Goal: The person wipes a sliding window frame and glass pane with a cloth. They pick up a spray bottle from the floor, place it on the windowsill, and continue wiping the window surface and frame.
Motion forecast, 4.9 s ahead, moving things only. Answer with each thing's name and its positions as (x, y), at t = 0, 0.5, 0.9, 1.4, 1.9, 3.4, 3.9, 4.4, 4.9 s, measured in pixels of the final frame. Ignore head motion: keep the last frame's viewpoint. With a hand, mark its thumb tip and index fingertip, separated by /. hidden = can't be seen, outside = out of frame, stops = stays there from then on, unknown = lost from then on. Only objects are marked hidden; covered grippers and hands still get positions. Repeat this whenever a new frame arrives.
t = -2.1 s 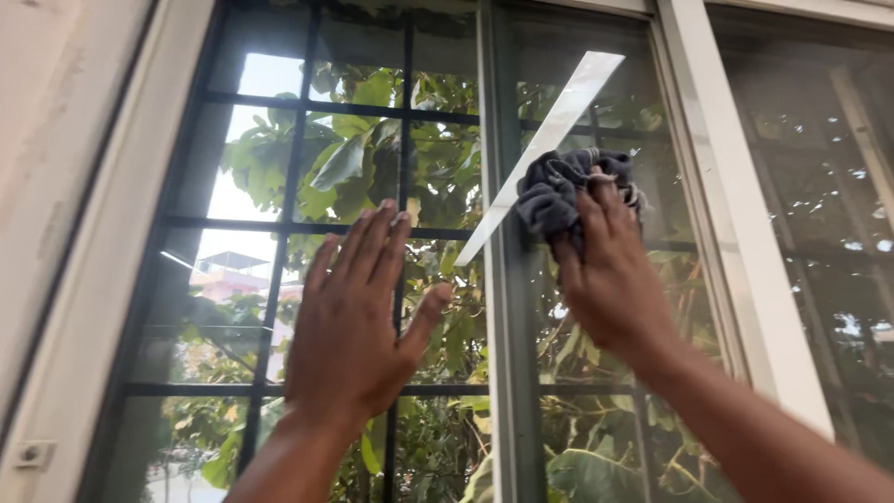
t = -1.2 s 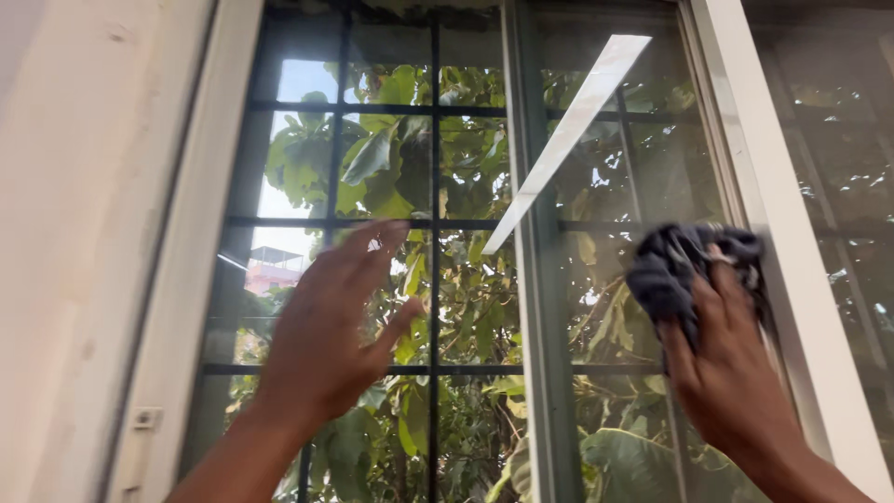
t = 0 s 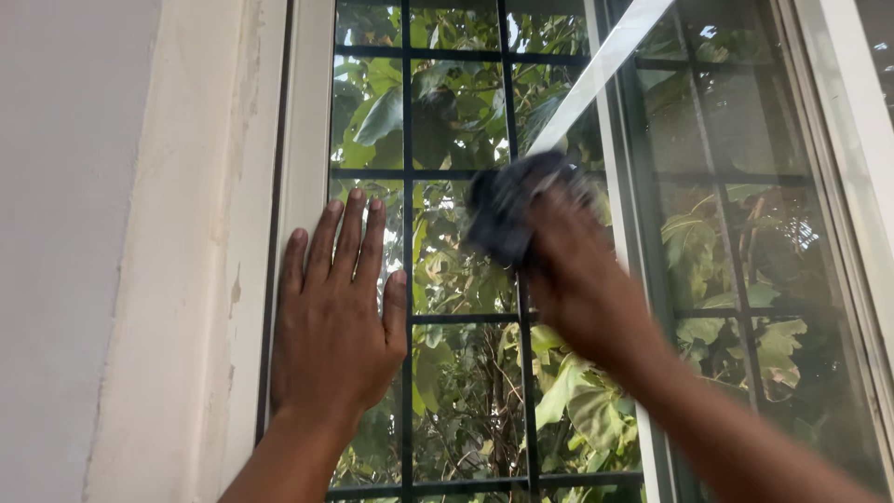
dark grey cloth: (524, 207) (552, 270) (628, 223) (700, 193) (773, 180) (542, 301) (622, 327) (705, 341) (776, 319)
left hand: (399, 275)/(374, 202) (496, 237)/(466, 172) (517, 249)/(492, 177) (536, 233)/(486, 183) (564, 238)/(545, 170) (492, 344)/(420, 233) (502, 342)/(438, 236) (522, 338)/(465, 245) (570, 339)/(534, 242)
right hand: (525, 270)/(526, 211) (552, 328)/(560, 265) (613, 284)/(625, 230) (687, 254)/(704, 196) (765, 233)/(783, 181) (544, 358)/(550, 294) (623, 384)/(628, 320) (691, 409)/(700, 338) (762, 380)/(777, 310)

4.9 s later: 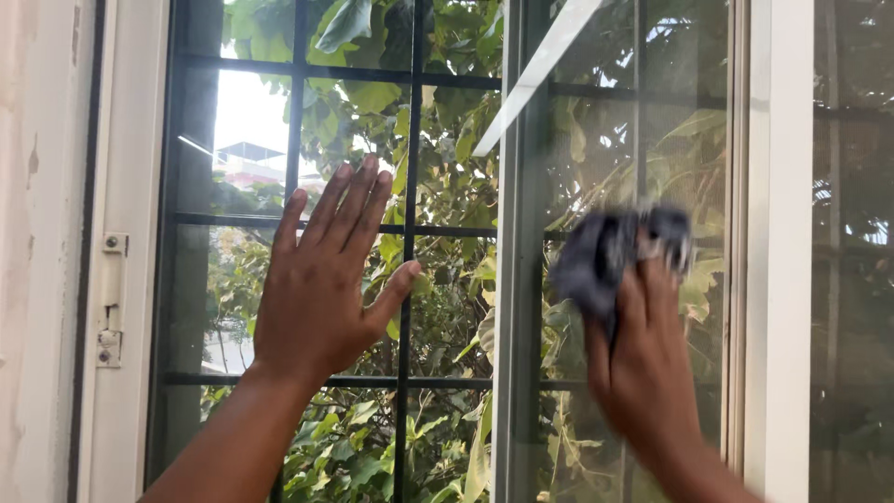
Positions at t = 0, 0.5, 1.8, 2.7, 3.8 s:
dark grey cloth: (619, 258) (686, 211) (470, 207) (589, 300) (676, 318)
left hand: (415, 265)/(385, 173) (422, 262)/(397, 174) (327, 328)/(271, 221) (338, 330)/(280, 223) (416, 292)/(390, 201)
right hand: (596, 312)/(622, 250) (658, 267)/(689, 221) (454, 277)/(470, 223) (568, 349)/(597, 300) (650, 366)/(692, 317)

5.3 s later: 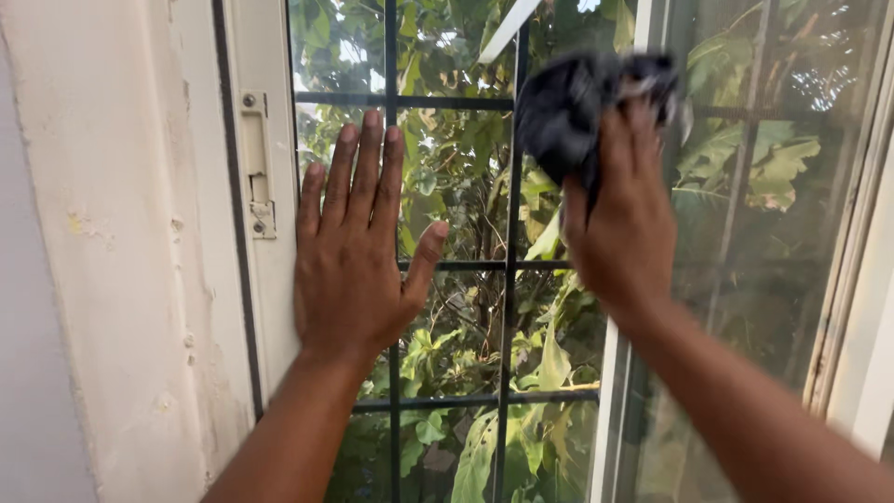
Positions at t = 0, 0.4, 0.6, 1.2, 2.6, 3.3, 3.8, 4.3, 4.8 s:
dark grey cloth: (591, 115) (569, 244) (689, 117) (744, 133) (530, 210) (568, 143) (616, 195) (657, 276) (752, 276)
left hand: (437, 223)/(388, 134) (429, 241)/(382, 148) (437, 244)/(391, 155) (557, 229)/(527, 131) (437, 251)/(391, 165) (420, 255)/(383, 173) (420, 255)/(385, 174) (530, 261)/(506, 175) (562, 271)/(547, 184)
right hand: (566, 189)/(594, 125) (559, 298)/(579, 239) (655, 194)/(689, 132) (713, 221)/(750, 151) (523, 272)/(539, 205) (551, 221)/(558, 170) (606, 258)/(629, 200) (639, 337)/(666, 283) (736, 323)/(772, 265)

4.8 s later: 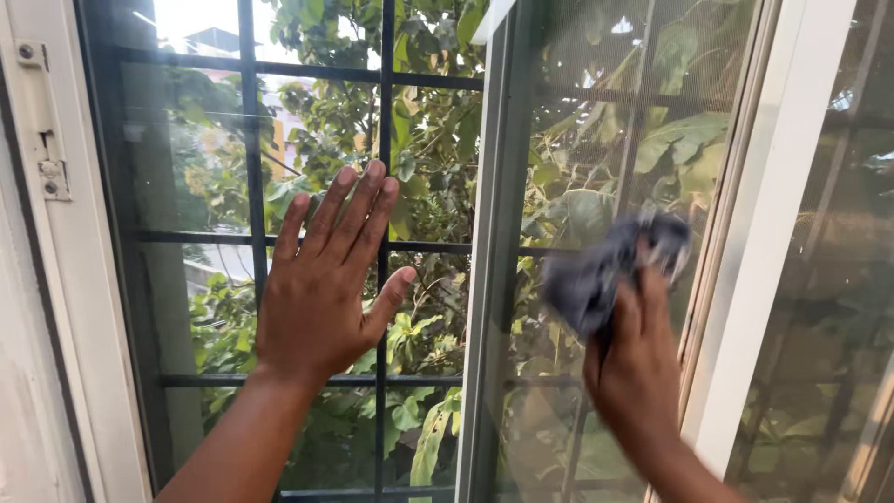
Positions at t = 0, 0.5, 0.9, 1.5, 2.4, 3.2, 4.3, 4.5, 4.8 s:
dark grey cloth: (615, 272) (666, 245) (452, 340) (347, 314) (537, 204) (584, 315) (306, 242) (321, 285) (386, 288)
left hand: (408, 266)/(390, 183) (415, 271)/(392, 185) (299, 292)/(254, 209) (292, 321)/(241, 224) (300, 301)/(250, 217) (358, 291)/(330, 213) (268, 309)/(230, 237) (263, 321)/(221, 236) (256, 310)/(217, 234)
right hand: (602, 316)/(627, 262) (636, 299)/(670, 253) (456, 391)/(464, 342) (347, 367)/(350, 321) (512, 268)/(531, 223) (566, 355)/(596, 308) (304, 307)/(310, 251) (317, 352)/(321, 304) (401, 343)/(402, 286)

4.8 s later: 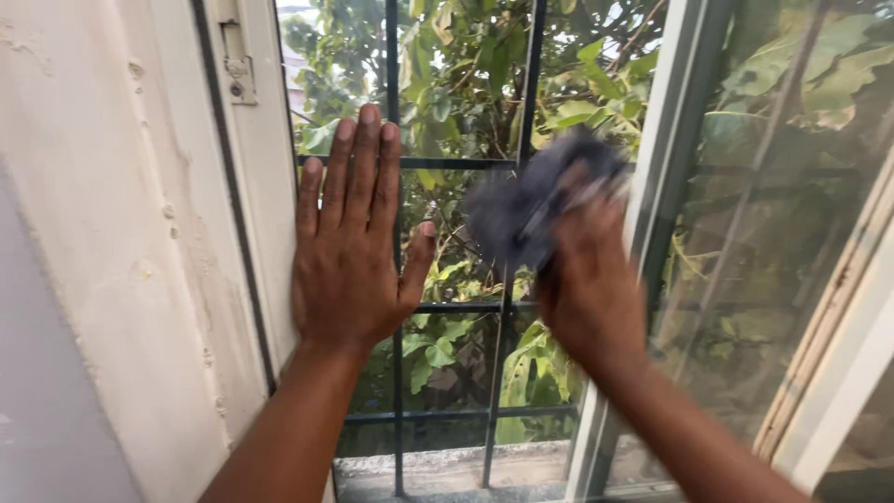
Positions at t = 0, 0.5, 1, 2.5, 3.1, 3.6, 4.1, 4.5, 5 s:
dark grey cloth: (542, 203) (583, 262) (680, 263) (837, 235) (624, 227) (614, 250) (522, 189) (509, 214) (530, 226)
left hand: (425, 220)/(388, 129) (501, 262)/(486, 176) (525, 272)/(507, 187) (539, 271)/(525, 189) (529, 281)/(524, 205) (518, 224)/(504, 141) (509, 256)/(474, 169) (499, 251)/(471, 198) (508, 264)/(526, 214)
right hand: (553, 264)/(568, 199) (565, 319)/(589, 260) (650, 307)/(696, 249) (792, 289)/(859, 237) (597, 288)/(634, 232) (589, 304)/(619, 252) (513, 260)/(544, 186) (522, 278)/(539, 197) (653, 193)/(720, 116)

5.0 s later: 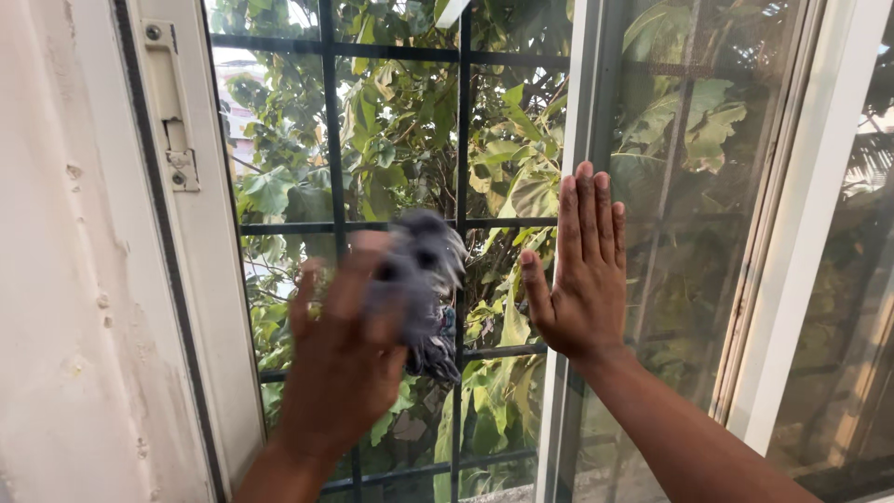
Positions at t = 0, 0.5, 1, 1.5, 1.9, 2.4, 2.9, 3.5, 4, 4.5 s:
dark grey cloth: (416, 291) (437, 304) (364, 259) (377, 277) (434, 207) (490, 212) (486, 231) (534, 213) (575, 241) (639, 225)
left hand: (400, 330)/(409, 280) (434, 335)/(433, 267) (394, 280)/(338, 213) (388, 294)/(346, 237) (472, 236)/(414, 162) (509, 251)/(466, 157) (414, 202)/(398, 116) (423, 207)/(401, 120) (447, 209)/(417, 121) (455, 208)/(424, 118)
right hand: (532, 250)/(577, 181) (542, 260)/(584, 189) (542, 260)/(584, 190) (544, 261)/(588, 190) (537, 261)/(584, 190) (485, 268)/(536, 177) (475, 258)/(509, 195) (503, 225)/(503, 163) (557, 253)/(566, 199) (615, 236)/(629, 185)

